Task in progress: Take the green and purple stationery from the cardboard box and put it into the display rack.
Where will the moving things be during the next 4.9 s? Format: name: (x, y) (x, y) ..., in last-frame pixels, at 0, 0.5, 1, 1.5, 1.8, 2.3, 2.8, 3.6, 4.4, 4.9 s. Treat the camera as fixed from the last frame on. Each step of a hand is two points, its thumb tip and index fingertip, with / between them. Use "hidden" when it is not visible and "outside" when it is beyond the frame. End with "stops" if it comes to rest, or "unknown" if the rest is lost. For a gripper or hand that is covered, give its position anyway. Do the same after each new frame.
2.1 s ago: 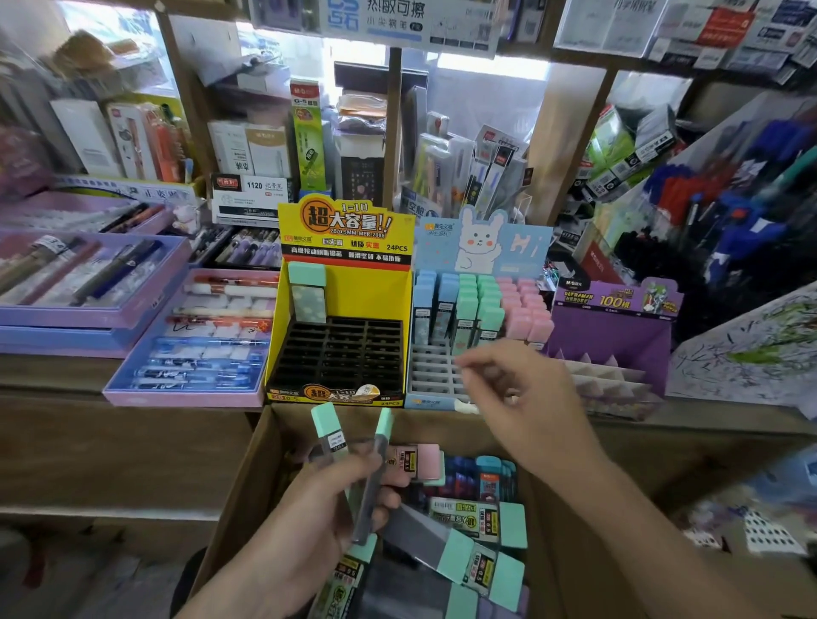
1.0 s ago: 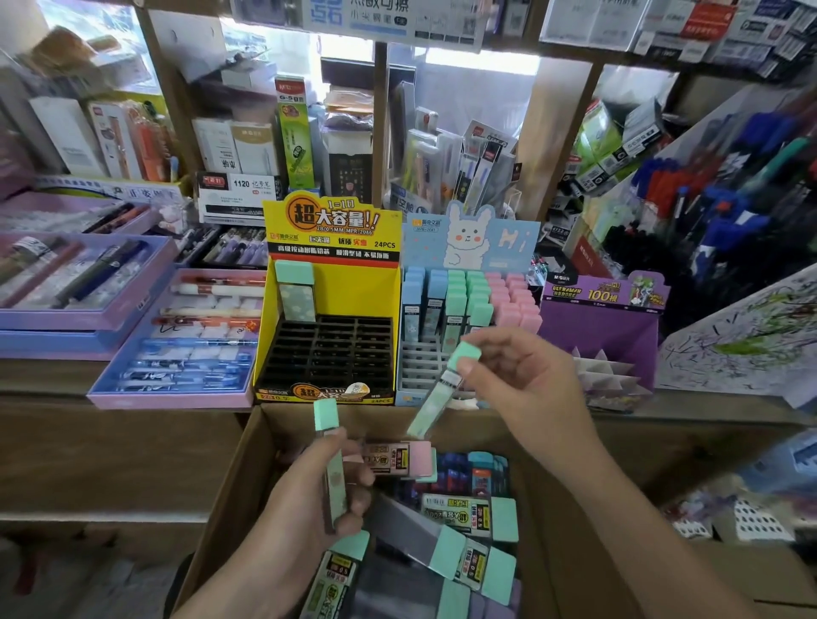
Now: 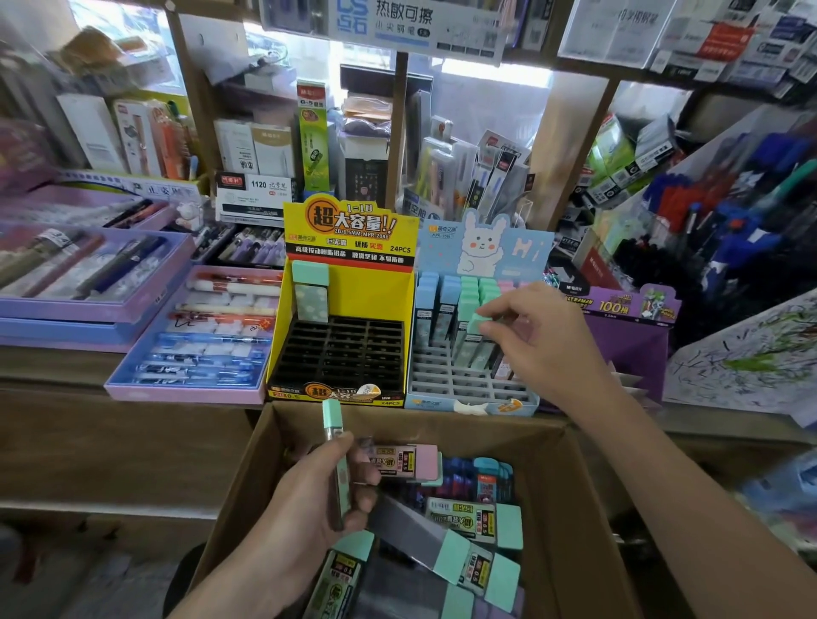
slim green pencil lead case: (338, 462) (340, 463) (359, 475) (396, 475) (430, 405) (477, 339) (483, 349) (471, 348) stops
wide green-capped lead case: (415, 595) (415, 595) (415, 595) (415, 595) (415, 595) (415, 595) (415, 595) (415, 595) (415, 595) outside
left hand: (350, 433)/(364, 463) (352, 430)/(369, 462) (369, 434)/(399, 476) (422, 447)/(435, 476) (436, 395)/(433, 395) (476, 332)/(470, 333) (478, 341)/(478, 342) (438, 393)/(444, 387) outside outside
right hand: (483, 326)/(480, 317) (484, 320)/(478, 310) (470, 478)/(460, 463) (482, 496)/(478, 484) (483, 501)/(478, 493) (484, 498)/(481, 491) (483, 496)/(479, 467) (482, 485)/(474, 466) outside outside/(437, 595)

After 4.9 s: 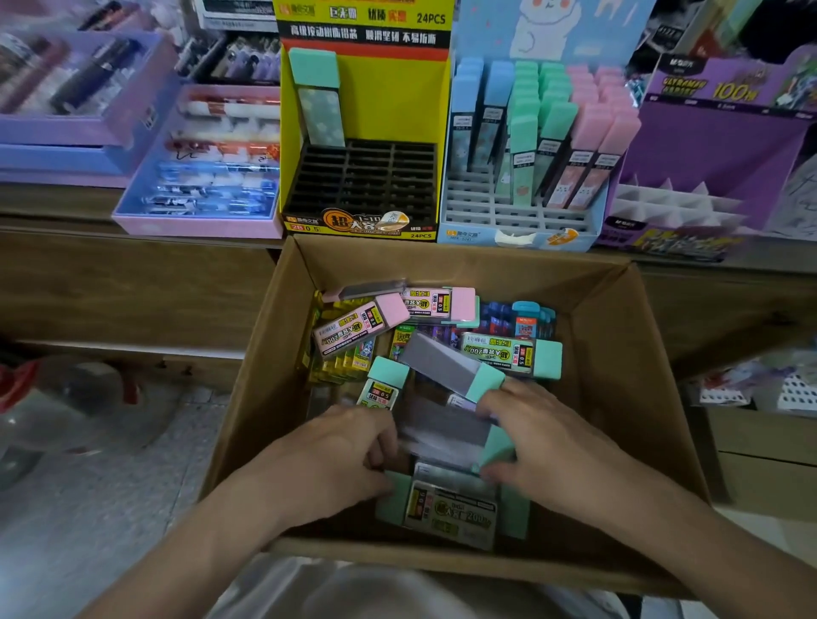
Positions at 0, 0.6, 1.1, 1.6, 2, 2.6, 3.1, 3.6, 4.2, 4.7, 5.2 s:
wide green-capped lead case with yellow label: (438, 508) (438, 515) (444, 517) (447, 513) (446, 466) (423, 363) (421, 346) (431, 292) (464, 236) (381, 98) (358, 61)
wide green-capped lead case: hidden hidden hidden hidden (469, 469) (427, 313) (402, 322) (390, 340) (381, 333) (373, 330) (368, 329)
wide green-capped lead case: (451, 438) (454, 467) (448, 474) (447, 461) (425, 394) (377, 332) (358, 373) (344, 372) (341, 369) (341, 362) (342, 359)
wide green-capped lead case: hidden hidden hidden hidden hidden hidden (336, 355) (325, 355) (312, 355) (306, 344) (298, 343)
left hand: (394, 481)/(395, 449) (397, 489)/(430, 426) (414, 499)/(417, 455) (427, 502)/(417, 473) (432, 468)/(441, 438) (418, 370)/(424, 337) (390, 356)/(396, 334) (378, 351)/(378, 335) (372, 350)/(372, 329) (370, 343)/(366, 326) (366, 342)/(366, 318)
right hand: (475, 467)/(468, 415) (478, 505)/(460, 443) (468, 515)/(444, 435) (473, 512)/(461, 442) (471, 427)/(466, 378) (444, 312)/(431, 317) (454, 306)/(439, 316) (461, 336)/(431, 296) (470, 240)/(462, 247) (411, 114)/(420, 77) (390, 48)/(378, 32)

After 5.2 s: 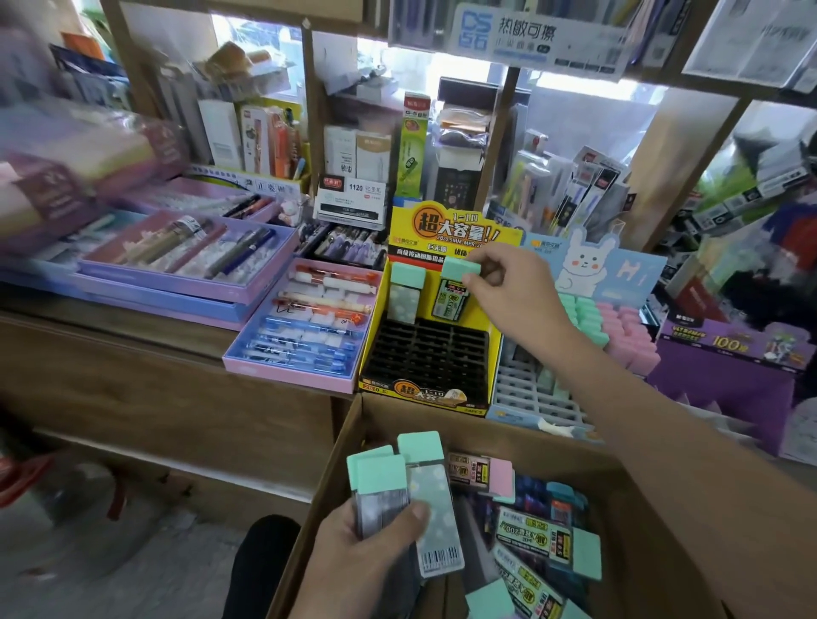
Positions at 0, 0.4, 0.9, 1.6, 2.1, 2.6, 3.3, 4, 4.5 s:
wide green-capped lead case with yellow label: (452, 290) (447, 297) (440, 299) (444, 305) stops
wide green-capped lead case: (431, 504) (430, 504) (431, 503) (438, 495) (437, 454) (421, 300) (404, 298) stops
wide green-capped lead case: (386, 523) (386, 521) (386, 522) (391, 524) (385, 520) (380, 525) (378, 523) (380, 522) (402, 513)
left hand: (429, 519)/(430, 493) (428, 515)/(425, 485) (428, 513)/(426, 488) (432, 512)/(432, 493) (404, 481)/(425, 485) (384, 474)/(410, 500) (385, 468)/(406, 497) (383, 489)/(401, 508) (410, 489)/(434, 495)
right hand: (469, 276)/(462, 266) (462, 281)/(455, 272) (459, 280)/(449, 269) (448, 415)/(445, 408) (443, 405)/(435, 390) (448, 290)/(449, 279) (422, 281)/(418, 273) (420, 296)/(412, 266) (419, 445)/(414, 446)

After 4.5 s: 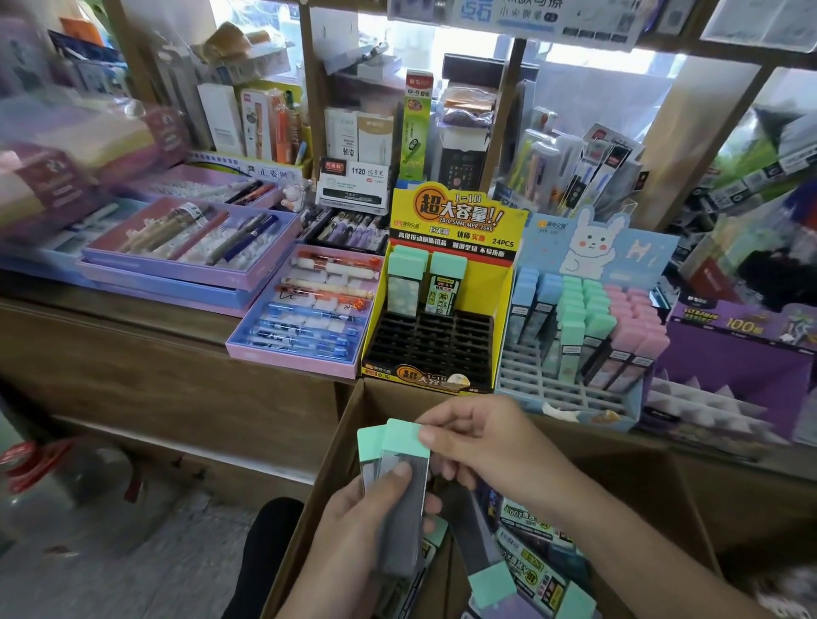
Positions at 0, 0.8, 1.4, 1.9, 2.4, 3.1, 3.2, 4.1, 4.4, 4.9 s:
wide green-capped lead case: (402, 496) (428, 484) (435, 333) (402, 283) (400, 292) (398, 295) (398, 295) (398, 295) (398, 295) hidden
wide green-capped lead case: (374, 482) (377, 491) (380, 495) (382, 496) (383, 496) (393, 496) (397, 496) (441, 386) (435, 295) (402, 298)
wide green-capped lead case with yellow label: (415, 574) (415, 574) (415, 574) (415, 574) (415, 574) (415, 574) (415, 574) (415, 574) (415, 574) (410, 549)
left hand: (411, 473)/(435, 479) (429, 498)/(426, 477) (389, 478)/(402, 466) (391, 475)/(408, 470) (391, 472)/(410, 469) (380, 459)/(420, 488) (382, 464)/(416, 512) (399, 489)/(407, 481) (395, 489)/(398, 493) (435, 542)/(420, 504)
right hand: (421, 430)/(416, 431) (452, 405)/(430, 427) (459, 301)/(460, 290) (419, 263)/(416, 256) (412, 273)/(410, 262) (415, 401)/(410, 407) (412, 421)/(404, 433) (456, 356)/(454, 346) (445, 270)/(449, 254) (411, 279)/(408, 266)

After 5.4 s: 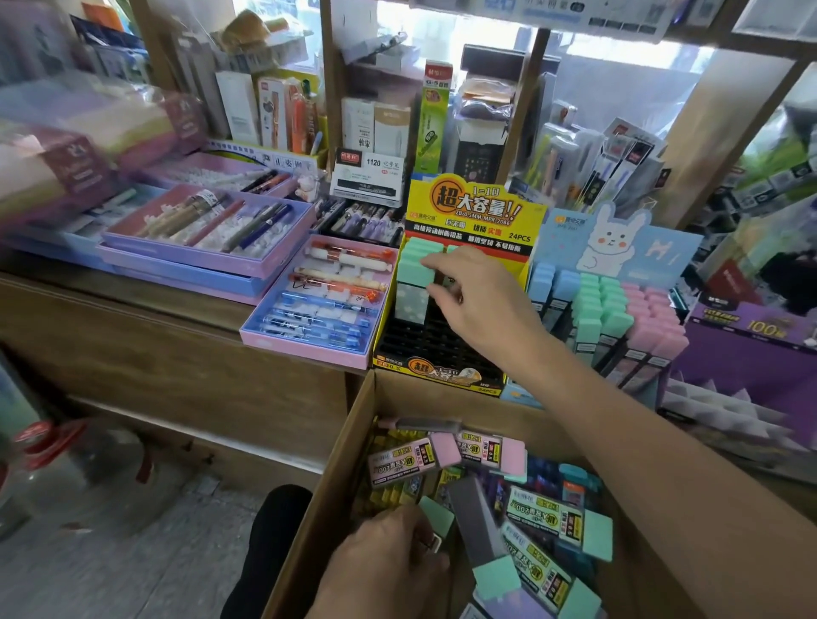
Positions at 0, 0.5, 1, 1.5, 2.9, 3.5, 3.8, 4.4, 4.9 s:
wide green-capped lead case with yellow label: (559, 522) (555, 518) (565, 524) (589, 528) (559, 607) (562, 537) (523, 503) (490, 382) (471, 271)
wide green-capped lead case with yellow label: (548, 574) (548, 574) (548, 574) (548, 574) (525, 553) (481, 529) (459, 514) (408, 443) (394, 430)
wide green-capped lead case: (481, 537) (481, 537) (484, 547) (489, 520) (436, 560) (441, 496) (429, 495) (388, 423) (370, 414)
wide green-capped lead case with yellow label: (426, 536) (435, 536) (410, 585) (410, 585) (418, 576) (429, 489) (420, 486) (373, 421) (354, 416)
left hand: (453, 544)/(435, 527) (477, 576)/(468, 538) (462, 513)/(504, 478) (481, 533)/(480, 510) (451, 572)/(426, 544) (466, 520)/(484, 485) (469, 498)/(480, 471) (417, 410)/(436, 417) (396, 407)/(411, 409)
right hand: (435, 283)/(424, 256) (550, 500)/(545, 480) (576, 551)/(576, 499) (590, 542)/(590, 511) (553, 612)/(569, 584) (541, 502)/(517, 480) (506, 465)/(485, 448) (500, 356)/(503, 339) (482, 259)/(481, 249)

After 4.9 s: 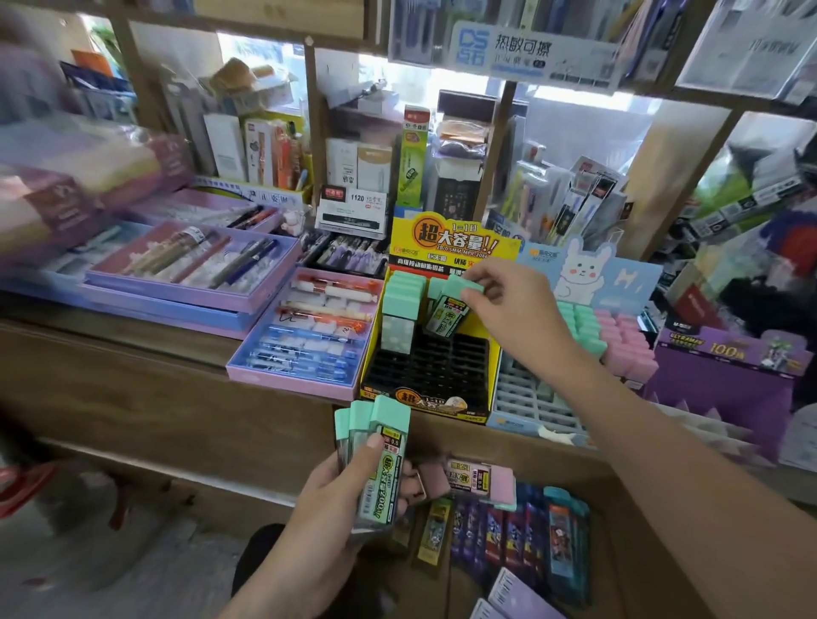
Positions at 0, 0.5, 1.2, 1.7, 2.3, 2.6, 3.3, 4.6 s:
wide green-capped lead case with yellow label: (383, 462) (382, 461) (389, 457) (410, 434) (447, 319) (444, 324) stops
wide green-capped lead case: (359, 447) (358, 446) (361, 444) (373, 470) (373, 476) (374, 475) (380, 473) (437, 409)
wide green-capped lead case with yellow label: (343, 449) (342, 449) (345, 446) (348, 450) (348, 462) (349, 462) (350, 462) (366, 475)
left hand: (384, 439)/(400, 440) (384, 438)/(400, 440) (380, 433)/(407, 436) (375, 427)/(411, 438) (388, 447)/(406, 450) (389, 447)/(406, 451) (394, 449)/(410, 448) (386, 456)/(401, 453)
right hand: (463, 291)/(462, 281) (452, 298)/(457, 286) (415, 363)/(410, 360) (425, 389)/(421, 377) (471, 308)/(466, 294) (465, 308)/(458, 293) (459, 323)/(450, 307) (458, 371)/(454, 363)

